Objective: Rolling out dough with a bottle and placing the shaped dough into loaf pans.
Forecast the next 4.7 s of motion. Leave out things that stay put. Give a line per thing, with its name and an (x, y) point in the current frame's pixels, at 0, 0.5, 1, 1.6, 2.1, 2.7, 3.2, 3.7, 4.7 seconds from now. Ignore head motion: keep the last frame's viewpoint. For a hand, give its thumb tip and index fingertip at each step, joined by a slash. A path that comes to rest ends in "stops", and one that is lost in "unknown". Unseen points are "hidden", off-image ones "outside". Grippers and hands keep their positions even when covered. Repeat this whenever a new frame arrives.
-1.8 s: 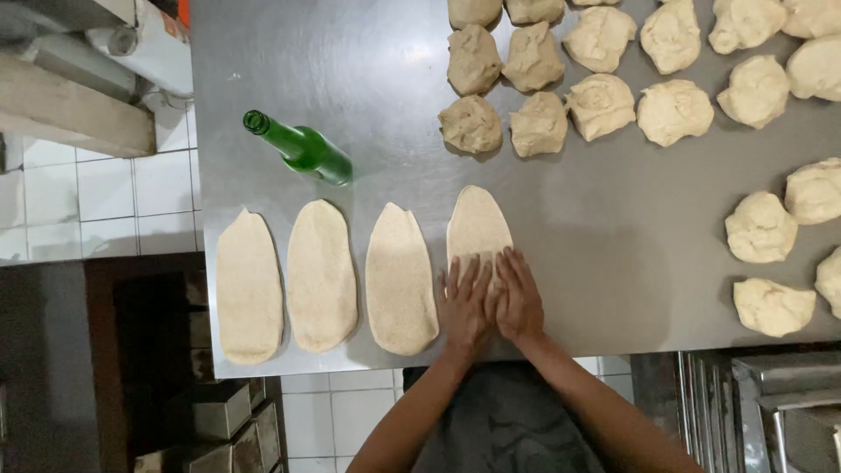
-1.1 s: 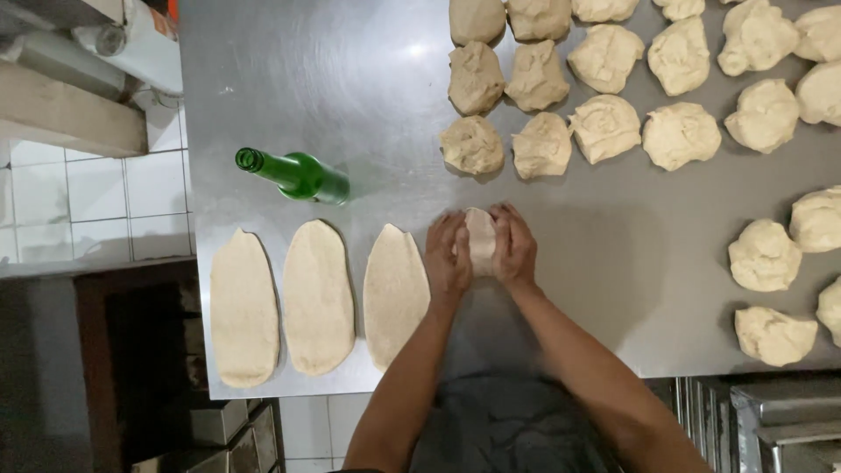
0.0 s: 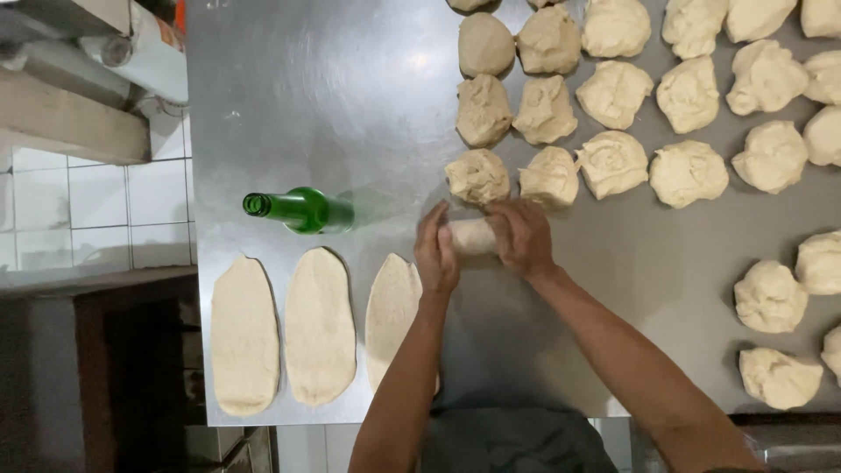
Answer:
flattened oval dough piece: (473, 236) (464, 267) outside outside outside hidden hidden hidden hidden
flattened oval dough piece: (393, 318) (393, 318) (393, 318) (393, 318) (393, 318) (393, 318) (403, 313) (404, 288) (400, 252)
left hand: (444, 224)/(447, 208) (443, 345)/(442, 328) outside outside unknown
right hand: (494, 217)/(493, 207) (451, 266)/(466, 229) outside/(636, 460) outside outside outside (395, 412)/(397, 378) (410, 290)/(411, 270) (404, 218)/(400, 212)

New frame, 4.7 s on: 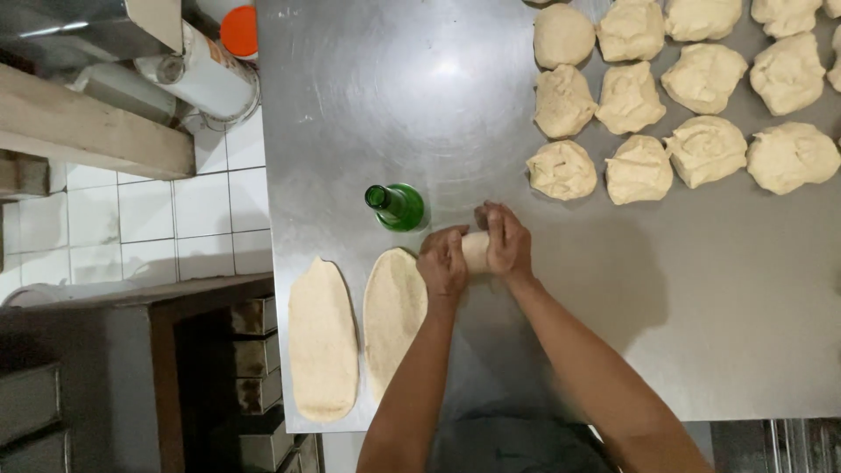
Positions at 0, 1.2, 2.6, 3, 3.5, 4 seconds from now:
flattened oval dough piece: (476, 251) outside hidden hidden hidden hidden
flattened oval dough piece: (393, 315) (393, 315) (393, 315) (393, 315) (393, 315) (398, 298)
left hand: (454, 232)/(462, 228) outside outside outside outside/(389, 444) (409, 358)/(385, 316)
right hand: (494, 212)/(485, 207) outside/(685, 472) outside outside (406, 470)/(397, 428) (398, 342)/(402, 312)

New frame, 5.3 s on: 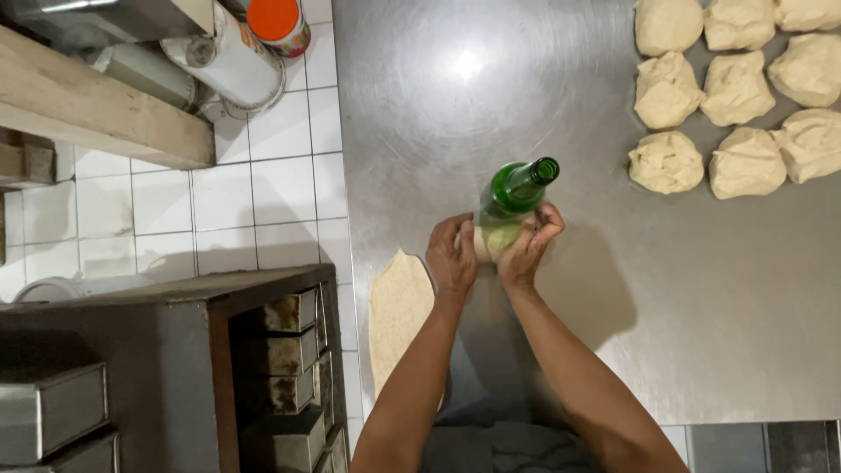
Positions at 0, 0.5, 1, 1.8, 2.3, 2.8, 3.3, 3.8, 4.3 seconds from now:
flattened oval dough piece: (493, 242) (459, 250) (506, 343) outside outside outside hidden hidden hidden
left hand: (467, 223)/(468, 216) (438, 311)/(436, 292) (489, 461)/(470, 424) outside outside outside unknown
right hand: (530, 218)/(541, 205) (462, 288)/(440, 242) (507, 357)/(489, 340) outside outside outside outside outside outside

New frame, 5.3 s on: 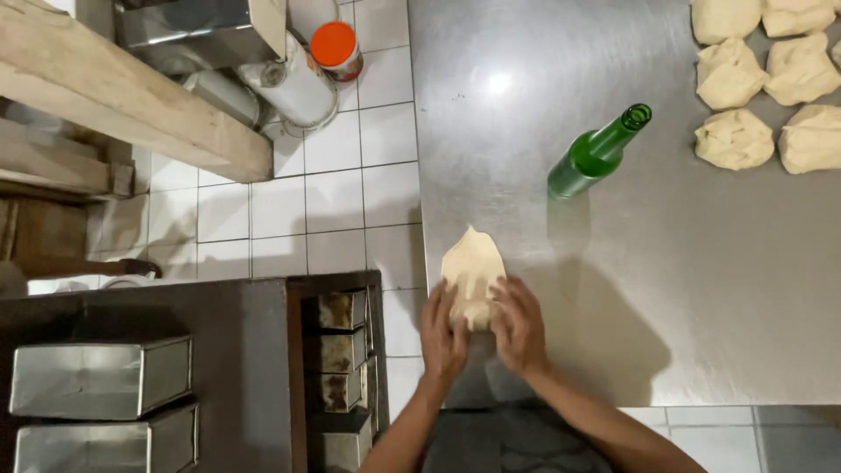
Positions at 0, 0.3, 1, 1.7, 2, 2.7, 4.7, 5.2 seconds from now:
flattened oval dough piece: (473, 279) (475, 257) (470, 233) (446, 236) (458, 249) outside hidden hidden
left hand: (465, 309)/(455, 282) (462, 255)/(463, 239) (446, 208)/(454, 204) (426, 301)/(421, 284) (430, 422)/(427, 406) outside outside outside
right hand: (495, 303)/(494, 281) (488, 248)/(487, 231) (487, 196)/(481, 190) (451, 267)/(422, 233) (446, 256)/(438, 229) outside outside (738, 356)/(720, 328)

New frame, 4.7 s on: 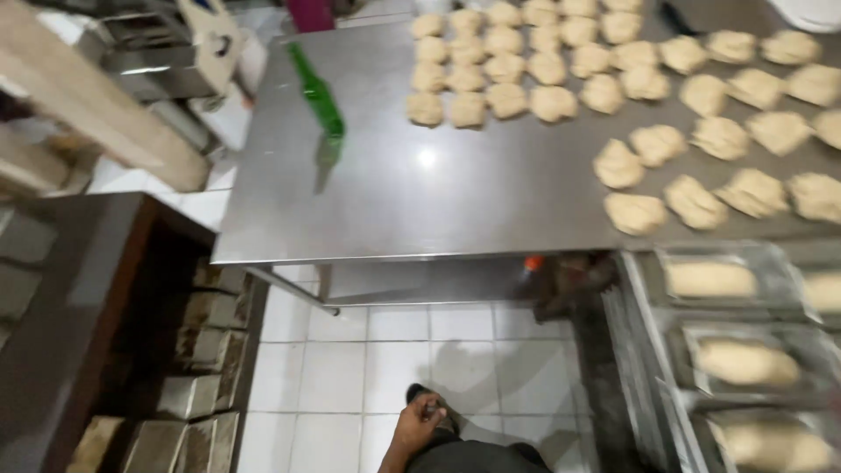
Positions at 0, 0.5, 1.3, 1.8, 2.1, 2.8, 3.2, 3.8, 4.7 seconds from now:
green glass bottle: (317, 95) (317, 95) (255, 162) (226, 190) (155, 239) (123, 235) (236, 195) (267, 160) (242, 203)
lump of dough: (424, 108) (424, 108) (424, 108) (424, 104) (375, 126) (220, 179) (250, 193) stops
left hand: (444, 411)/(437, 397) (284, 362)/(275, 356) (288, 173)/(257, 153) (262, 209)/(248, 197) (205, 256)/(187, 246) (146, 249)/(138, 237) (218, 218)/(223, 179) (246, 144)/(249, 152) (234, 204)/(229, 193)
right hand: (821, 359)/(830, 338) (357, 178)/(355, 168) (361, 133)/(372, 103) (420, 104)/(423, 93) (374, 125)/(374, 124) (192, 195)/(191, 167) (208, 191)/(213, 180) (253, 139)/(262, 147) (230, 221)/(239, 199)

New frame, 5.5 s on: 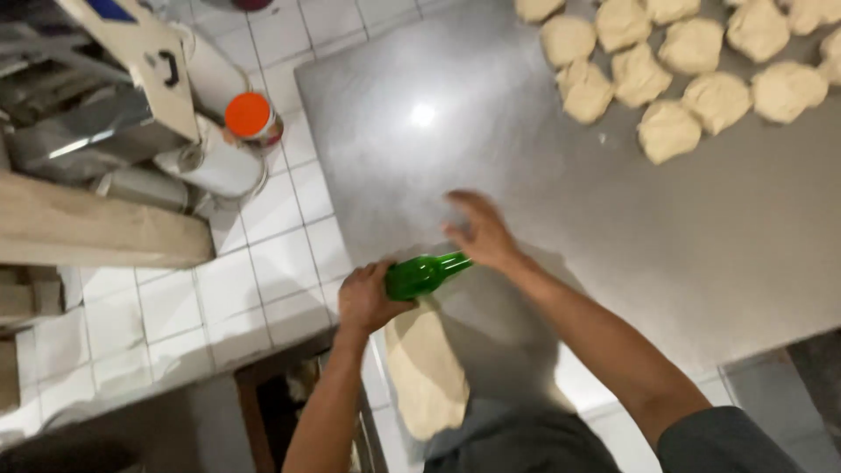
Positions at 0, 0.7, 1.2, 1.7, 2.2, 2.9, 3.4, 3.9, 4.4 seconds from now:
green glass bottle: (420, 276) (376, 363) (375, 451) (482, 384) (515, 279) (493, 233) (543, 416) (519, 286) (460, 247)
lump of dough: (583, 89) (586, 107) (542, 336) (501, 340) stops
left hand: (415, 306)/(389, 257) (395, 384)/(377, 371) outside/(378, 459) (498, 438)/(444, 389) (479, 267)/(472, 273) (459, 221)/(445, 235) (540, 435)/(514, 404) (530, 325)/(489, 279) (486, 274)/(443, 261)
right hand: (445, 228)/(449, 196) (598, 93)/(598, 79) (550, 351)/(548, 312) (535, 380)/(550, 345) (495, 269)/(495, 267) (477, 219)/(480, 221) (550, 445)/(537, 396) (511, 295)/(506, 261) (549, 81)/(558, 28)

